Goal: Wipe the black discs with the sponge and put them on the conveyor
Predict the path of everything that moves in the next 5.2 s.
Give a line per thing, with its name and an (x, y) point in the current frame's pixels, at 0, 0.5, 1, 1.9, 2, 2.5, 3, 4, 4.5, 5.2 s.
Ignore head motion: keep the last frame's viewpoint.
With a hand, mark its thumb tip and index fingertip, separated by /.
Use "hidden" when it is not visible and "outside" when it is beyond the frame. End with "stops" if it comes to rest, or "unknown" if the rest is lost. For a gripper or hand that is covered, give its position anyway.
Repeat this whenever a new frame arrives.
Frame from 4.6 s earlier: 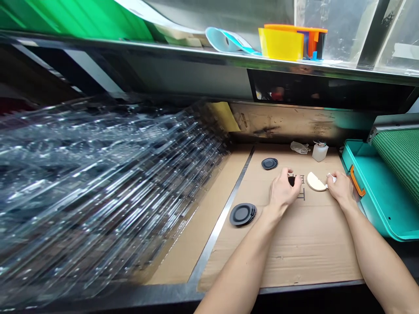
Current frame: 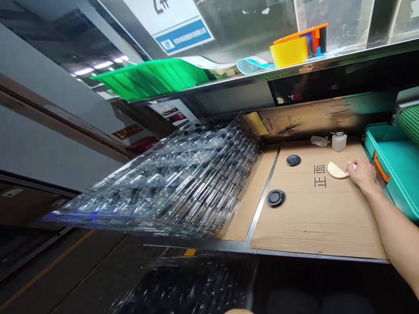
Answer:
black disc: hidden hidden hidden hidden hidden hidden hidden outside outside (340, 144)

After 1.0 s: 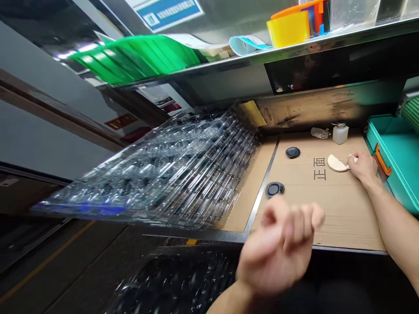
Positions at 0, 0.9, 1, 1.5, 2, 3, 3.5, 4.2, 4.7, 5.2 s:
black disc: hidden hidden hidden hidden hidden outside outside (344, 135) (317, 165) (318, 163)

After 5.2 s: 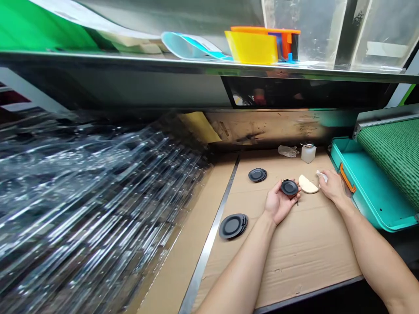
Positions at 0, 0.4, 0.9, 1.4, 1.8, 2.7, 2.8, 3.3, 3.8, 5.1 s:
small white cloth: (322, 176) (314, 136) (306, 143) (299, 162) (273, 190) (281, 195) (282, 189) (280, 198) (290, 189) (292, 190)
right hand: (322, 176)/(320, 174) (318, 138)/(316, 138) (314, 144)/(311, 143) (308, 159)/(307, 159) (288, 193)/(284, 192) (289, 194)/(287, 195) (290, 190)/(288, 192) (289, 197)/(288, 199) (296, 184)/(294, 185) (295, 193)/(293, 197)

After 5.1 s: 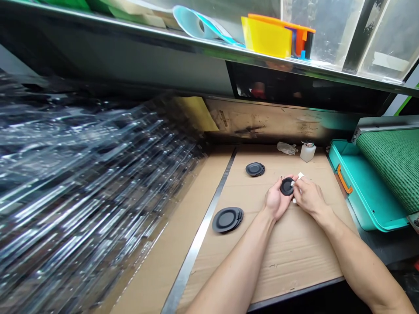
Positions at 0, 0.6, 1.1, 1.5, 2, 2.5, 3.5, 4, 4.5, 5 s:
cream half-round sponge: (302, 178) (301, 181) (280, 187) (284, 182) (282, 185) (301, 174) (293, 195) (291, 184) (291, 182) (286, 186)
small white cloth: (293, 186) (310, 186) (323, 187) stops
left hand: (280, 178)/(291, 176) (271, 176)/(284, 173) (275, 176)/(283, 170) (281, 176)/(288, 168) (280, 177)/(291, 171) (279, 175)/(288, 173) (282, 175)/(293, 177) (282, 176)/(295, 176) (281, 177)/(294, 174) (280, 177)/(290, 171)
right hand: (292, 191)/(290, 194) (304, 181)/(306, 176) (281, 193)/(278, 184) (284, 187)/(281, 180) (284, 189)/(281, 181) (298, 179)/(298, 171) (291, 189)/(287, 186) (292, 182)/(293, 173) (293, 179)/(296, 170) (288, 181)/(294, 171)

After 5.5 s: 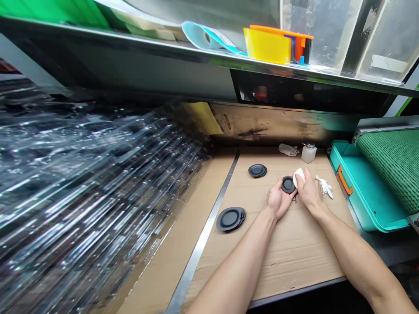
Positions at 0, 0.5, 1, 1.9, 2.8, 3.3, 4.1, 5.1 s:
black disc: (288, 184) (280, 181) (279, 177) (279, 180) (289, 185) (290, 185) (292, 186) (285, 184)
cream half-round sponge: (299, 177) (299, 183) (296, 190) (296, 190) (296, 187) (292, 187) (298, 183) (303, 189)
small white cloth: (325, 187) (325, 187) (325, 187) (325, 187) (325, 187) (325, 187) (325, 187) (296, 184)
left hand: (281, 177)/(291, 174) (274, 177)/(283, 171) (268, 171)/(281, 170) (270, 174)/(286, 171) (282, 177)/(295, 175) (287, 178)/(296, 174) (286, 179)/(295, 176) (278, 178)/(288, 171)
right hand: (297, 177)/(305, 170) (302, 179)/(304, 182) (297, 185)/(301, 189) (297, 186)/(301, 189) (296, 184)/(297, 185) (296, 181)/(297, 181) (299, 179)/(301, 178) (297, 183)/(295, 181)

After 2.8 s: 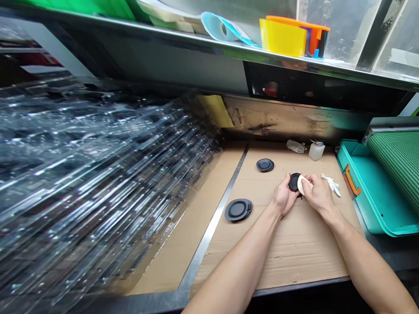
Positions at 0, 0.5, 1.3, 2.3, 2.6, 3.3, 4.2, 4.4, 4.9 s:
cream half-round sponge: (303, 184) (299, 183) (305, 179) (310, 187) stops
small white cloth: (331, 184) (331, 184) (331, 184) (302, 181) (292, 189) (299, 183) (322, 178) stops
left hand: (289, 173)/(301, 172) (293, 174)/(303, 171) (292, 175)/(301, 173) (285, 174)/(294, 168) (289, 175)/(298, 170) (283, 172)/(293, 169) (310, 190)/(293, 164) (309, 189)/(294, 166) (294, 173)/(286, 164)
right hand: (302, 181)/(302, 182) (303, 178)/(303, 178) (305, 176)/(307, 175) (304, 180)/(301, 178) (292, 189)/(290, 187) (300, 185)/(299, 186) (322, 176)/(322, 177) stops

